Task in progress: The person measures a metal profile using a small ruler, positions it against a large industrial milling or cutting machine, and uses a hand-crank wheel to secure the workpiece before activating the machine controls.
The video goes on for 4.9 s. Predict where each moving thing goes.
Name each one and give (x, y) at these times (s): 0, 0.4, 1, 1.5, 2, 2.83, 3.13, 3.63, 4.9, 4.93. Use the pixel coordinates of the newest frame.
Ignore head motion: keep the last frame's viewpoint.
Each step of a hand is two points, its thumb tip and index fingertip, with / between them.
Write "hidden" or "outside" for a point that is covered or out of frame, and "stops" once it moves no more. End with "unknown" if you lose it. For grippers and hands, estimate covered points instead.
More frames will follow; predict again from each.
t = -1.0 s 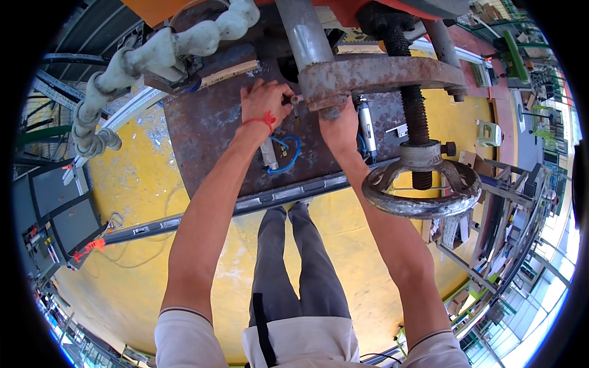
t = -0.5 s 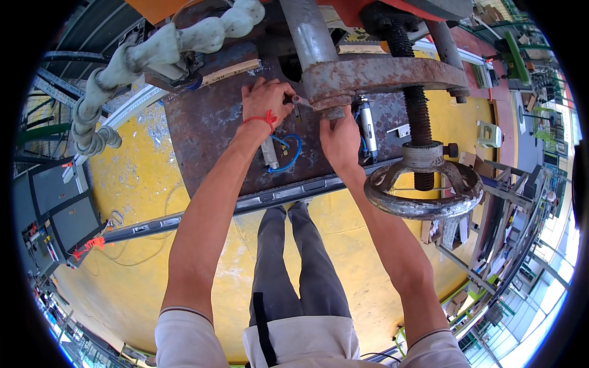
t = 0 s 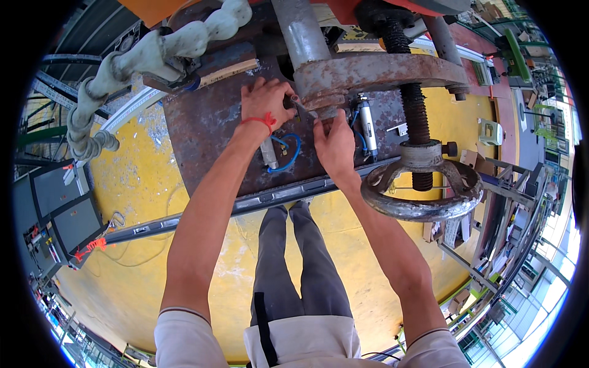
small metal wrench: (306, 109) (302, 114) (296, 122) (291, 113) (288, 116) hidden hidden hidden hidden hidden
left hand: (290, 112)/(287, 98) (295, 117)/(286, 97) (286, 112)/(285, 98) (295, 122)/(287, 99) (285, 126)/(288, 96) (279, 116)/(282, 100) (274, 103)/(271, 97) (257, 108)/(267, 92) (236, 132)/(238, 106) (236, 137)/(237, 111)
right hand: (319, 122)/(326, 117) (317, 121)/(324, 118) (306, 133)/(305, 128) (308, 121)/(314, 116) (302, 119)/(309, 114) (292, 120)/(298, 116) (295, 118)/(302, 112) (287, 122)/(296, 110) (260, 130)/(263, 117) (261, 131)/(264, 118)

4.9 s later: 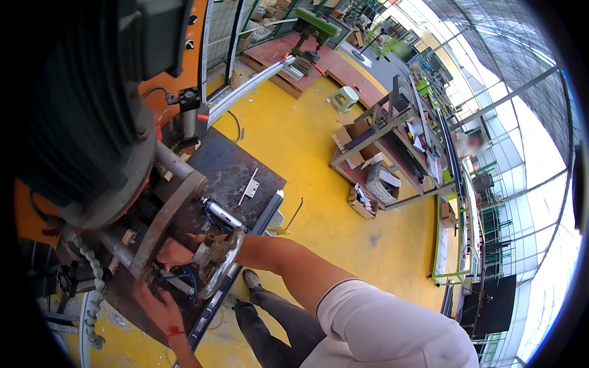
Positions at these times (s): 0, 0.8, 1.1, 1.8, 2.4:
silver lock body with a thin faceplate: (250, 188) (250, 188) (251, 190) (261, 177) (266, 181)
left hand: (157, 291)/(144, 274) (246, 339)/(235, 335) (270, 315)/(264, 314) (269, 311)/(260, 308) (268, 315)/(260, 312)
right hand: (171, 273)/(166, 262) (247, 197)/(232, 197) (262, 193)/(251, 185) (267, 180)/(258, 172) (270, 183)/(261, 177)

